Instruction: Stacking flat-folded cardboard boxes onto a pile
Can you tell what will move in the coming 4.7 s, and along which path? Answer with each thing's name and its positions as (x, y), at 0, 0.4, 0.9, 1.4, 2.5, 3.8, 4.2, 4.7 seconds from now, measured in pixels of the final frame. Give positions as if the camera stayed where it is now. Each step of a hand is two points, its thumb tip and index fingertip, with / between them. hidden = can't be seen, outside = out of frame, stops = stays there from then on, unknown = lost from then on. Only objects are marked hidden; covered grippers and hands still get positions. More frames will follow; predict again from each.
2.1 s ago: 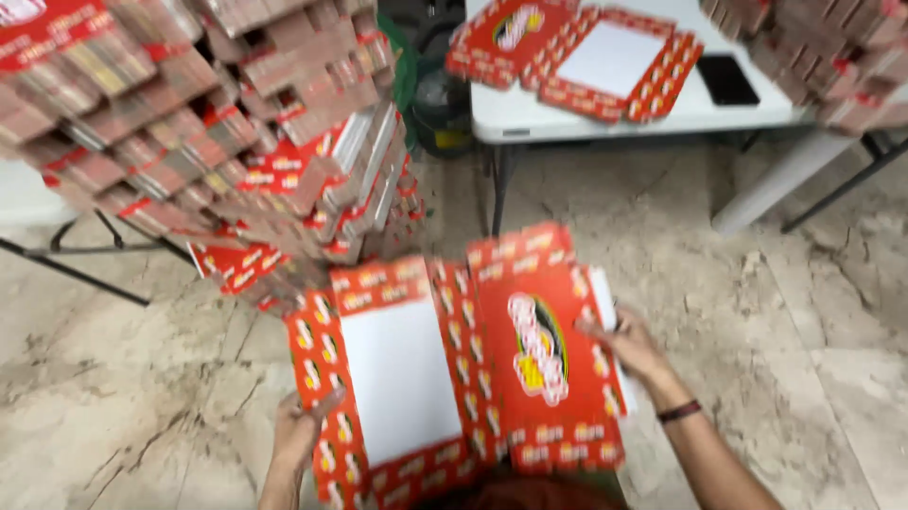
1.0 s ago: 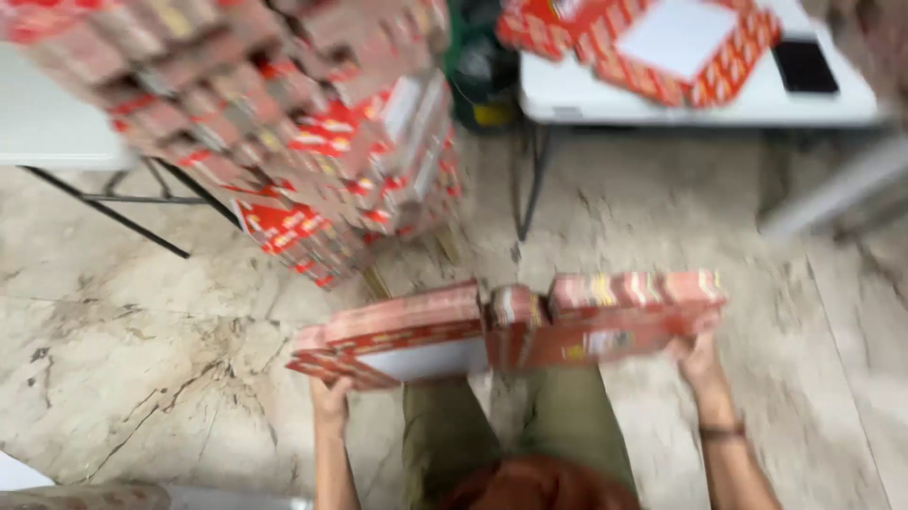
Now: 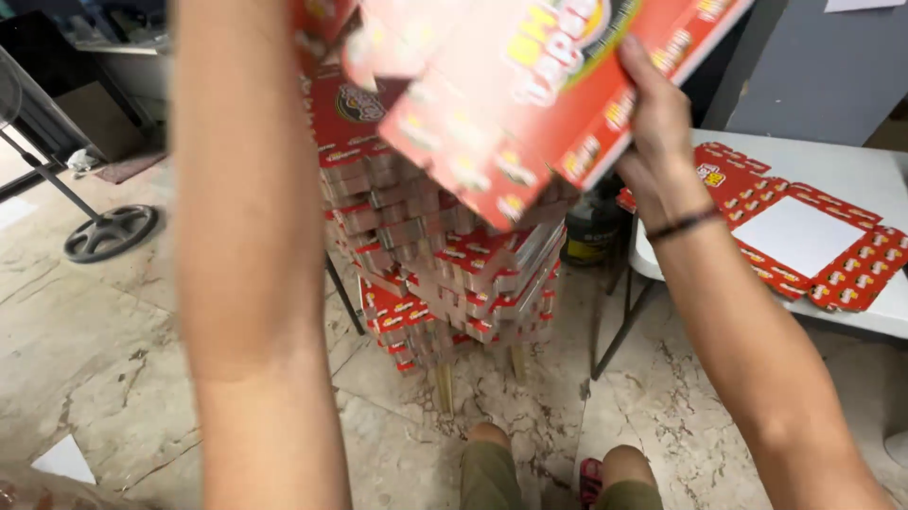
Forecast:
bundle of flat red printed cardboard boxes: (475, 57) (456, 90) (450, 83) (449, 75) (453, 105) stops
bundle of flat red printed cardboard boxes: (766, 220) (766, 220) (766, 220) (766, 220) (771, 195) (737, 226) (744, 215) (726, 232)
left hand: (358, 10)/(318, 2) (420, 100)/(400, 103) (319, 161)/(291, 134) (356, 171)/(322, 155) (580, 447)/(578, 436) (647, 310)/(636, 320) (653, 309)/(658, 305) (636, 313)/(651, 312)
right hand: (622, 45)/(611, 39) (552, 100)/(549, 120) (540, 113)/(525, 157) (509, 102)/(504, 127) (841, 272)/(830, 277) (907, 276)/outside outside (831, 300)/(834, 291)

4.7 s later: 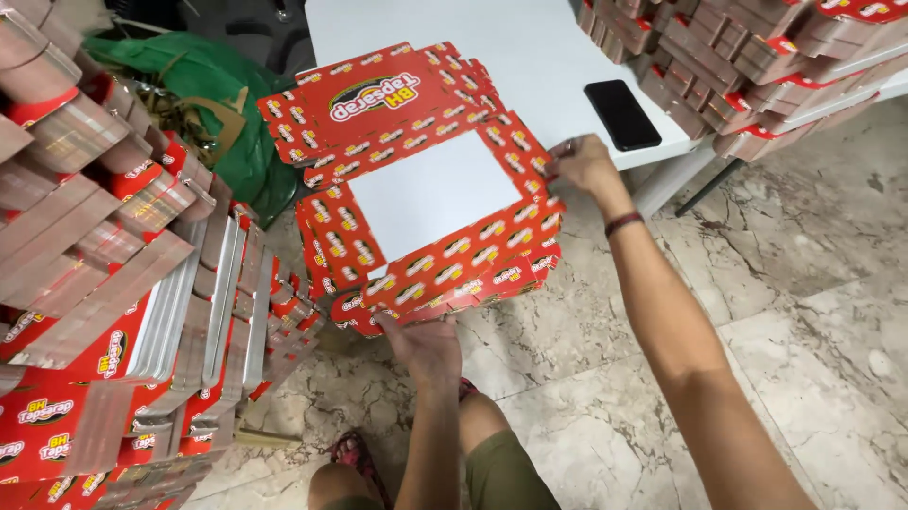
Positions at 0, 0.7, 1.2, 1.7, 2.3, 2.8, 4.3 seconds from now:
bundle of flat red printed cardboard boxes: (411, 177) (402, 182) (408, 204) (434, 277) (411, 468) outside outside
left hand: (374, 315)/(397, 285) (402, 293)/(405, 286) (383, 322)/(367, 304) (391, 423)/(384, 402) outside outside outside
right hand: (549, 167)/(548, 155) (550, 134)/(556, 128) (523, 186)/(537, 184) (544, 210)/(540, 207) (514, 470)/(503, 442) (650, 424)/(654, 430) (602, 426)/(595, 382)

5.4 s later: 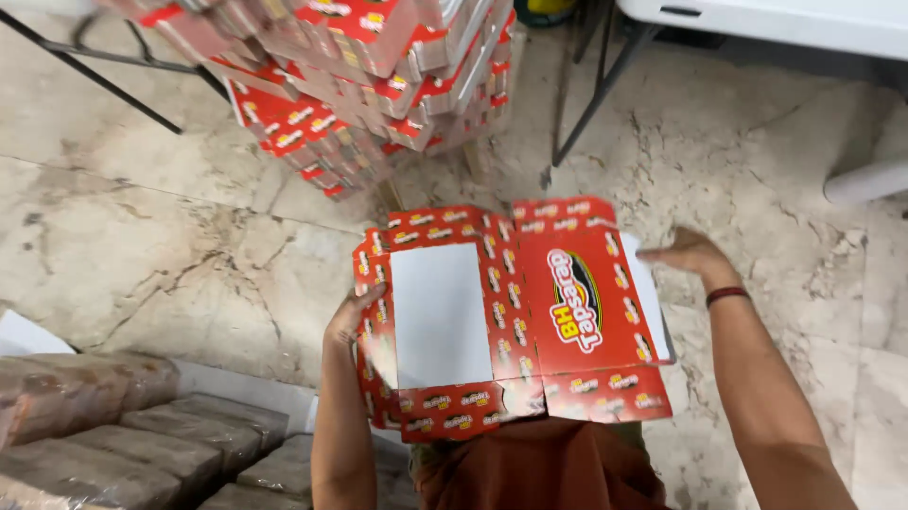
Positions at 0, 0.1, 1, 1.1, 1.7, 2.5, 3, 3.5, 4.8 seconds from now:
bundle of flat red printed cardboard boxes: (508, 315) (511, 317) (488, 308) (484, 289) (450, 397) (498, 438) (489, 411) (473, 449) (473, 438)
left hand: (386, 287)/(387, 280) (388, 293)/(393, 284) (393, 295)/(407, 302) (392, 290)/(382, 294) (395, 238)/(410, 278) (403, 293)/(431, 317) (300, 309)/(352, 335) (250, 364)/(316, 384) (241, 372)/(304, 391)
right hand: (631, 255)/(675, 237) (623, 204)/(643, 173) (514, 174)/(550, 177) (495, 169)/(540, 165) (422, 282)/(487, 258) (471, 417)/(522, 358) (622, 458)/(599, 407) (598, 472)/(588, 464) (580, 462)/(552, 416)

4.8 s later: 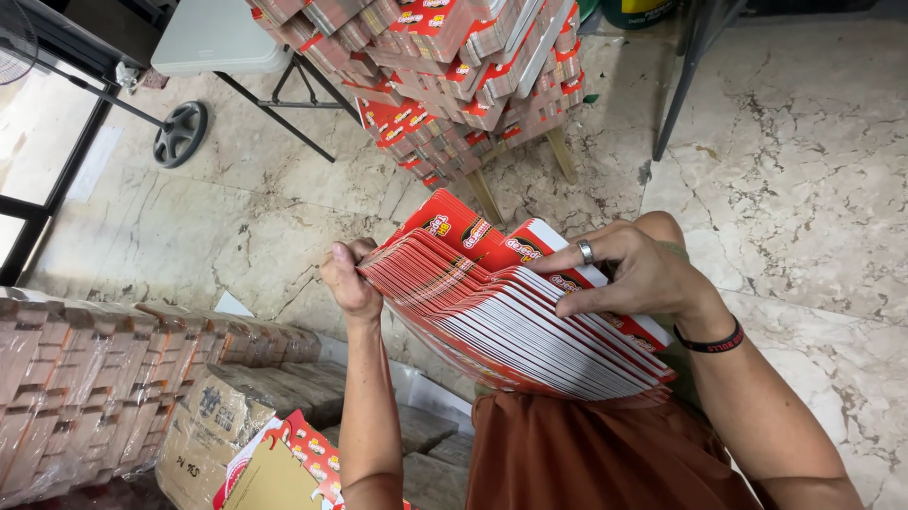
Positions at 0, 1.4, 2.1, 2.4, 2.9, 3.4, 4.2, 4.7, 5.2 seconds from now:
right hand: (566, 311)/(540, 268) (540, 315)/(512, 261) (535, 335)/(509, 258) (535, 325)/(509, 261) (538, 264)/(498, 256) (523, 325)/(501, 255) (521, 315)/(498, 258) (524, 330)/(501, 260) (522, 296)/(506, 267)

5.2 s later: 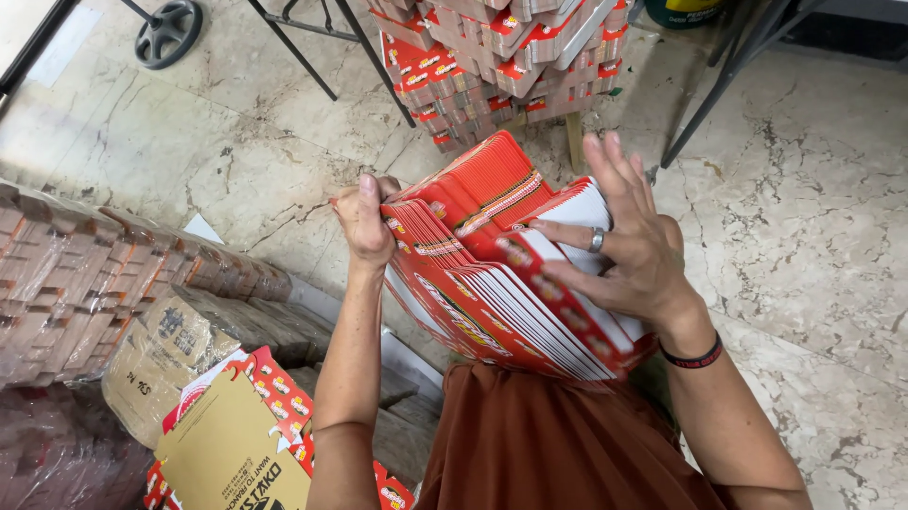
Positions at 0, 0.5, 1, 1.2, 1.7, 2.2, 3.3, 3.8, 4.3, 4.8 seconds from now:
right hand: (543, 262)/(536, 229) (548, 253)/(543, 228) (545, 293)/(540, 228) (544, 305)/(538, 230) (546, 314)/(538, 234) (551, 310)/(540, 235) (533, 313)/(527, 233) (540, 305)/(529, 236) (541, 302)/(529, 237) (542, 266)/(542, 241)

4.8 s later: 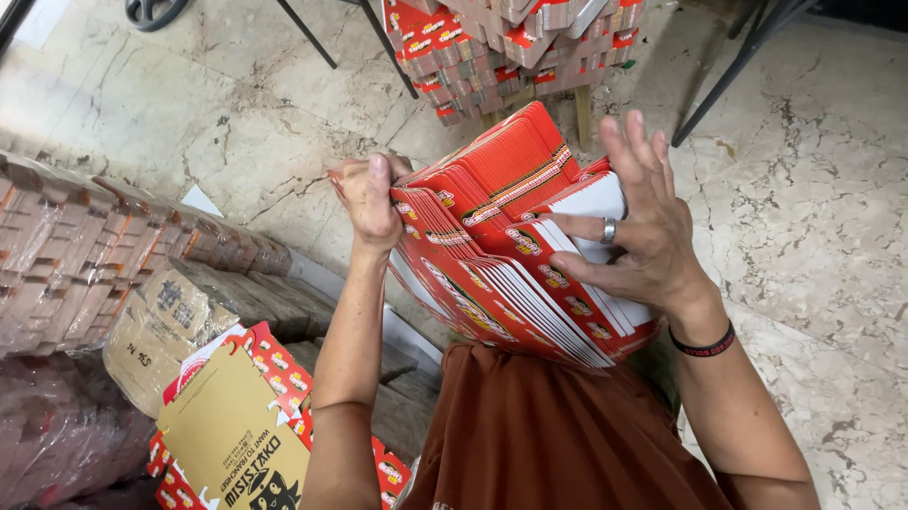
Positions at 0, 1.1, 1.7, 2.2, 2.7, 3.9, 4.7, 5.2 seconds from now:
right hand: (549, 249)/(550, 223) (547, 271)/(544, 224) (536, 305)/(532, 220) (540, 298)/(535, 226) (544, 297)/(536, 225) (545, 287)/(537, 223) (541, 297)/(534, 232) (546, 251)/(534, 228)

